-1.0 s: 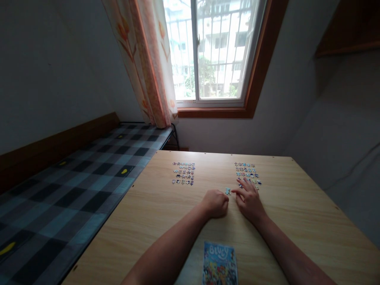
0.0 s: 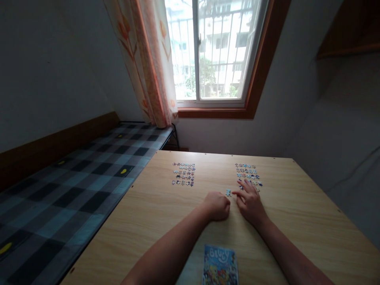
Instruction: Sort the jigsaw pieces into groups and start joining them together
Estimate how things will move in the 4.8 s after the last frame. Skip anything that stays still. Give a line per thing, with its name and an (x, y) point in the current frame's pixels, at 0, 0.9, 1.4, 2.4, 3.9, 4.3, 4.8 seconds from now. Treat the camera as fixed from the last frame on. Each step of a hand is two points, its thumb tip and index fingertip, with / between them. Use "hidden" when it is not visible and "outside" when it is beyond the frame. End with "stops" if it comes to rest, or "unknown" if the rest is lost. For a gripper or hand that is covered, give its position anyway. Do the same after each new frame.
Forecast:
light blue jigsaw piece: (185, 169) (185, 169) (185, 169) (185, 167) (222, 187) (231, 195) (232, 193)
left hand: (228, 206)/(226, 208) (229, 207)/(227, 209) (228, 208)/(226, 210) (187, 167)/(184, 167) (221, 182)/(222, 183) (230, 196)/(232, 195) (229, 193)/(230, 193)
right hand: (238, 196)/(232, 194) (240, 197)/(233, 194) (241, 195)/(235, 192) (238, 195)/(236, 196) (244, 188)/(240, 187) (242, 191)/(236, 188) (239, 194)/(232, 190)

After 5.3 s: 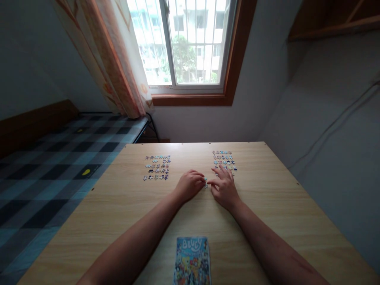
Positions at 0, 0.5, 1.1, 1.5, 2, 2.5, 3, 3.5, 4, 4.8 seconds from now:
left hand: (204, 183)/(206, 184) (205, 184)/(207, 186) (206, 185)/(207, 186) (205, 185)/(207, 186) (204, 183)/(206, 183) (206, 190)/(208, 181) (203, 180)/(204, 176) (208, 192)/(208, 179) stops
right hand: (212, 185)/(206, 184) (212, 187)/(205, 186) (212, 187)/(207, 188) (212, 187)/(207, 188) (215, 183)/(209, 183) (219, 180)/(213, 180) (218, 181)/(212, 181) (211, 186)/(208, 182) (216, 184)/(210, 182) (215, 184)/(209, 183)

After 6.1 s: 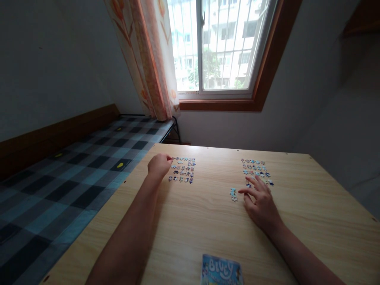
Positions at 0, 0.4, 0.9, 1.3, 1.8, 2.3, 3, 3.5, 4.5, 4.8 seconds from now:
blue patterned jigsaw piece: (183, 168) (183, 168) (183, 168) (183, 167) (206, 168) (228, 190) (233, 194) (236, 200) stops
left hand: (172, 161)/(172, 161) (182, 165)/(182, 164) (184, 167)/(183, 167) (183, 166)/(183, 166) (207, 168)/(206, 169) (230, 189)/(231, 188) (232, 192)/(233, 191) (231, 196)/(235, 198) stops
right hand: (246, 195)/(239, 193) (246, 195)/(239, 193) (246, 196)/(239, 193) (247, 194)/(240, 193) (248, 193)/(241, 193) (243, 194)/(237, 191) (239, 197)/(236, 194) (239, 203)/(237, 199) (246, 196)/(241, 192) (252, 194)/(243, 192)

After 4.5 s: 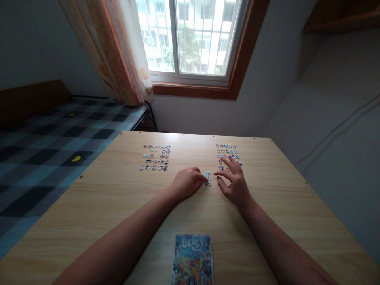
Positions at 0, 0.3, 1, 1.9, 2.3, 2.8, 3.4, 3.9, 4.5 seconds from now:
dark blue and orange jigsaw piece: (150, 146) (150, 146) (150, 146) (150, 146) (150, 146) (150, 146) (147, 146) (168, 134) (206, 182)
left hand: (205, 180)/(208, 181) (205, 183)/(209, 184) (208, 184)/(210, 183) (197, 174)/(192, 180) (169, 147)/(170, 147) (146, 148)/(148, 145) (147, 150)/(147, 147) (168, 136)/(171, 136) (206, 181)/(207, 181)
right hand: (218, 179)/(213, 176) (223, 177)/(216, 176) (223, 177)/(217, 176) (220, 179)/(214, 179) (221, 178)/(214, 179) (221, 177)/(214, 178) (221, 177)/(214, 178) (222, 175)/(215, 177) (213, 188)/(207, 185)

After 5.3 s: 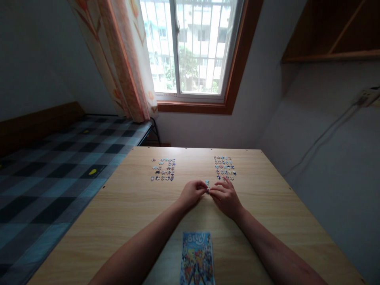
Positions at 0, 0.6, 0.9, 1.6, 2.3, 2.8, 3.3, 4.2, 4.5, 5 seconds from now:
left hand: (208, 191)/(209, 190) (205, 188)/(207, 187) (207, 190)/(209, 191) (206, 191)/(209, 190) (207, 193)/(213, 193) (202, 187)/(207, 183) (201, 186)/(204, 183) (201, 189)/(205, 189) (201, 189)/(204, 189) (175, 170)/(177, 169)
right hand: (211, 194)/(207, 194) (211, 195)/(207, 197) (210, 196)/(207, 197) (219, 190)/(213, 188) (219, 191)/(214, 189) (220, 190)/(215, 190) (221, 191)/(215, 192) (219, 191)/(215, 190) (216, 194)/(223, 204) (218, 192)/(228, 199)

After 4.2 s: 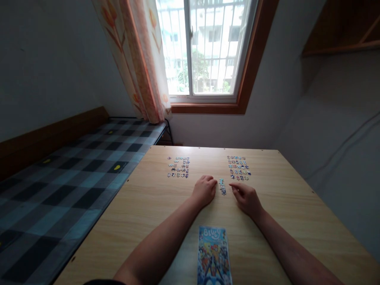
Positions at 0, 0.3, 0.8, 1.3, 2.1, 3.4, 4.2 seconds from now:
pale blue patterned jigsaw piece: (175, 166) (175, 166) hidden hidden (173, 164) (224, 191) (224, 194)
left hand: (216, 185)/(218, 185) (215, 185)/(218, 186) (190, 166)/(192, 165) (175, 163)/(173, 163) (176, 164)/(173, 162) (223, 191)/(224, 192) (222, 190)/(223, 191)
right hand: (233, 189)/(229, 187) (230, 191)/(238, 201) (233, 189)/(243, 197) (232, 188)/(242, 196) (230, 188)/(240, 196) (227, 192)/(225, 192) (230, 189)/(225, 187)

